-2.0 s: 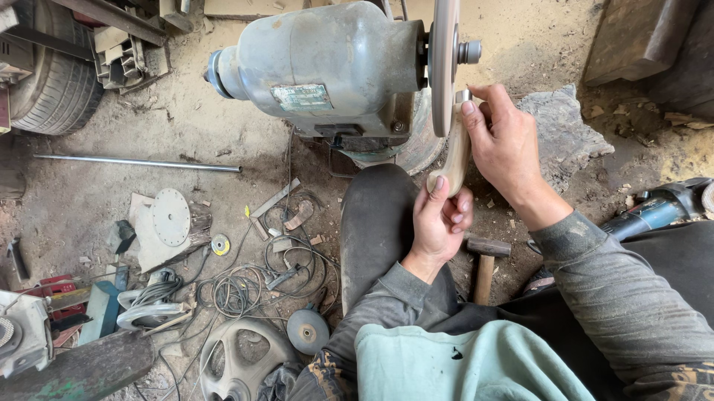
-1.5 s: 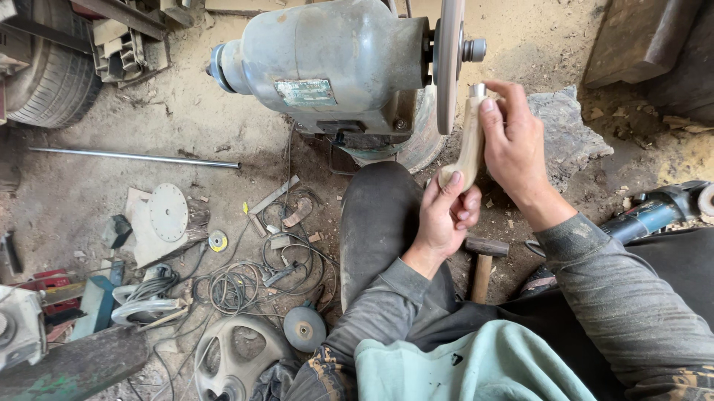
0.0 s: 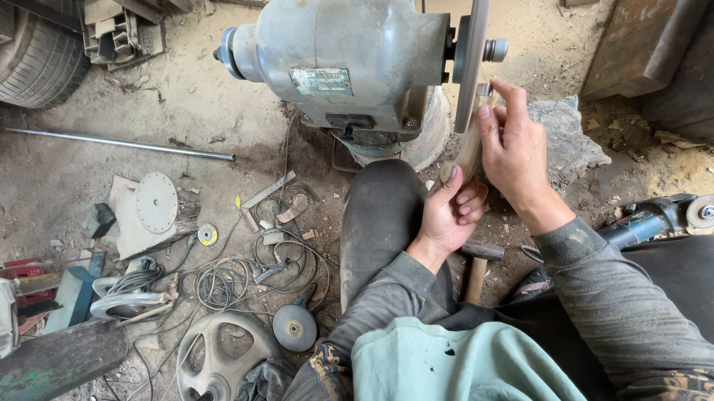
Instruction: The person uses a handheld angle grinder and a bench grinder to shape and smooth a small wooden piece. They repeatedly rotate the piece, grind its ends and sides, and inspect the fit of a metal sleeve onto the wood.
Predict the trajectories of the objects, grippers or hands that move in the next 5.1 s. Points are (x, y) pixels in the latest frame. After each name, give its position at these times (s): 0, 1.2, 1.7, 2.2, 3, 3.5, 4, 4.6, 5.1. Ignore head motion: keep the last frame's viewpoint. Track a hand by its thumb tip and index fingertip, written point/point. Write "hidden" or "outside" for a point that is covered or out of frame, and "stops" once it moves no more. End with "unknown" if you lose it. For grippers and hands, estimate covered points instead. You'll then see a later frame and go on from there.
curved wooden handle with metal ferrule: (471, 143) (593, 296) (485, 279) (187, 363) (298, 294) (314, 260) (354, 219) outside (643, 300)
left hand: (454, 168)/(469, 172) (486, 224)/(484, 220) (429, 216)/(427, 206) (375, 228)/(397, 219) (345, 255)/(348, 254) (346, 243)/(346, 246) (351, 206)/(352, 201) (575, 248)/(585, 228) (494, 212)/(492, 182)
right hand: (482, 107)/(494, 83) (576, 199)/(579, 208) (483, 257)/(491, 261) (415, 260)/(414, 254) (421, 224)/(427, 216) (466, 216)/(468, 214) (522, 224)/(514, 216) (556, 261)/(569, 249) (624, 267)/(626, 269)

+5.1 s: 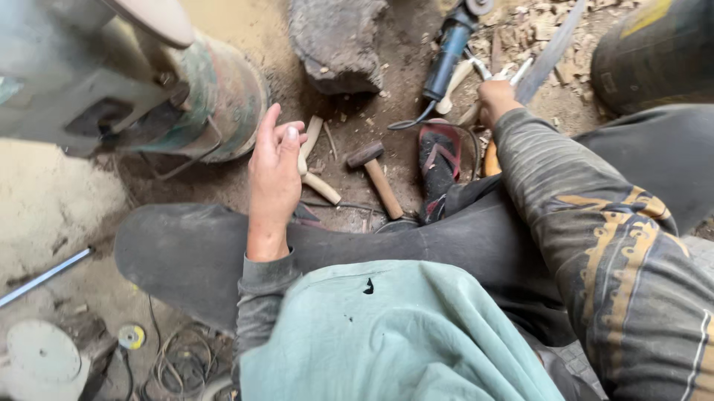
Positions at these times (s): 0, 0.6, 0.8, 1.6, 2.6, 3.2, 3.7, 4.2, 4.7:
curved wooden handle with metal ferrule: (482, 102) hidden hidden (451, 98) stops
bare curved wooden handle: (311, 136) (311, 136) (311, 136) (304, 138) (329, 134) (328, 135) (322, 124) (161, 180) (137, 165)
small metal sleeve: hidden hidden hidden (423, 61) (423, 61) (423, 61) (425, 53) (428, 37) (369, 100)
left hand: (292, 126)/(278, 101) (323, 196)/(308, 150) (312, 180)/(303, 148) (293, 139)/(283, 136) (323, 117)/(341, 116) (334, 112)/(337, 123) (325, 98)/(330, 112) (128, 164)/(145, 176) (112, 150)/(118, 160)
right hand: (480, 88)/(484, 88) (448, 51)/(472, 51) (422, 54)/(450, 55) (393, 87)/(417, 76) (451, 67)/(451, 68) (428, 77)/(430, 63) (428, 12)/(432, 8) (432, 40)/(441, 22) (381, 110)/(380, 93)

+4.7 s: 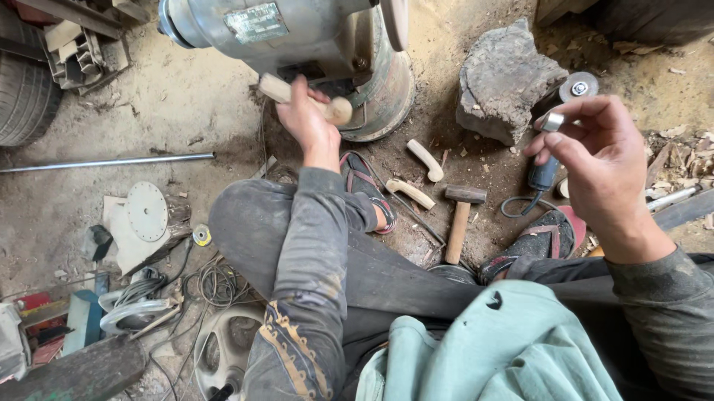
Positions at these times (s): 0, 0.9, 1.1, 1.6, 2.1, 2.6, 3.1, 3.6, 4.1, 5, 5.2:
bare curved wooden handle: (305, 99) (449, 172) (449, 171) (452, 167) (451, 167) (451, 167) (455, 167) (458, 168) (464, 169) (463, 163) (464, 163)
small metal sleeve: (552, 123) (500, 160) (499, 160) (497, 165) (500, 158) (497, 158) (498, 164) (505, 165) (508, 159) (502, 167) (502, 168)
left hand: (303, 79)/(301, 88) (481, 159)/(468, 173) (482, 162)/(466, 169) (483, 164)/(467, 167) (484, 160)/(468, 169) (485, 160)/(470, 171) (490, 163)/(471, 169) (492, 166)/(472, 173) (496, 161)/(475, 173) stops
right hand: (554, 137)/(560, 123) (504, 171)/(502, 148) (504, 171)/(503, 147) (506, 175)/(501, 149) (501, 168)/(501, 145) (500, 166)/(501, 143) (508, 176)/(507, 150) (507, 174)/(512, 152) (508, 166)/(511, 145) (515, 183)/(509, 154) (516, 184)/(511, 153)

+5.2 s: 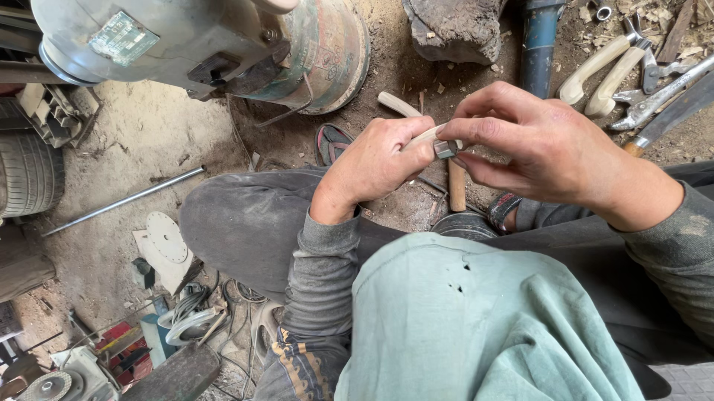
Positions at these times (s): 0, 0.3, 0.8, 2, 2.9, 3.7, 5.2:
bare curved wooden handle: (402, 150) (405, 152) (406, 151) (419, 143) (420, 64) (436, 46) (441, 62)
small metal sleeve: (444, 149) (444, 153) (445, 153) (451, 115) hidden (541, 20) hidden
blue handheld angle grinder: (538, 47) (538, 47) (538, 47) (538, 47) (538, 47) hidden (521, 59)
left hand: (438, 146)/(425, 147) (439, 147)/(429, 146) (435, 152)/(431, 147) (444, 126)/(444, 128) (437, 32)/(432, 58) (449, 9)/(450, 34) (450, 38)/(456, 56)
right hand: (467, 163)/(443, 133) (469, 166)/(443, 134) (471, 168)/(444, 136) (471, 121)/(468, 97) (580, 20)/(600, 6) unknown

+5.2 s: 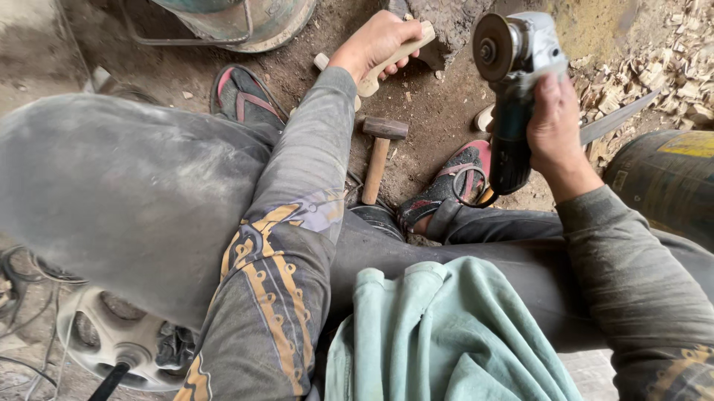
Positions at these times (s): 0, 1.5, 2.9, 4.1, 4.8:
bare curved wooden handle: (397, 53) (386, 54) (385, 42) (391, 37) (392, 34)
blue handheld angle grinder: (515, 102) (471, 80) (469, 76) stops
left hand: (416, 33)/(412, 54) (417, 38)/(414, 45) (413, 38)/(406, 42) (415, 39)/(398, 39) (404, 36)/(395, 27)
right hand: (553, 73)/(522, 72) (486, 40)/(474, 48) (486, 37)/(474, 50) (488, 31)/(473, 41) (479, 36)/(470, 44)

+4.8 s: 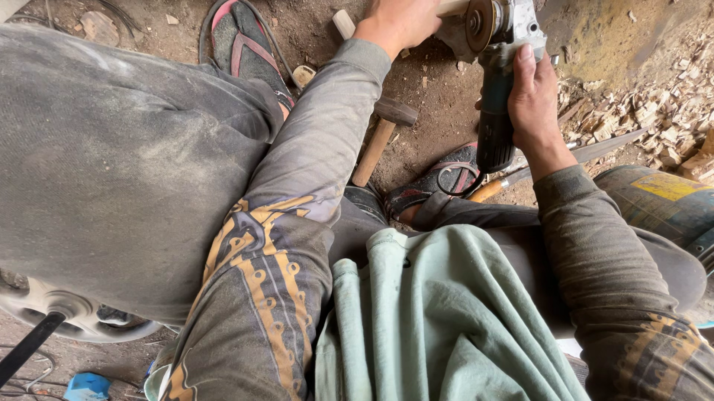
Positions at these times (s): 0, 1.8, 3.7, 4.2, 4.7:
blue handheld angle grinder: (501, 84) (496, 79) (497, 77) (533, 71) (646, 66)
right hand: (527, 46)/(508, 51) (523, 41)/(503, 47) (525, 40)/(507, 44) (598, 35)/(546, 26) outside/(688, 22)

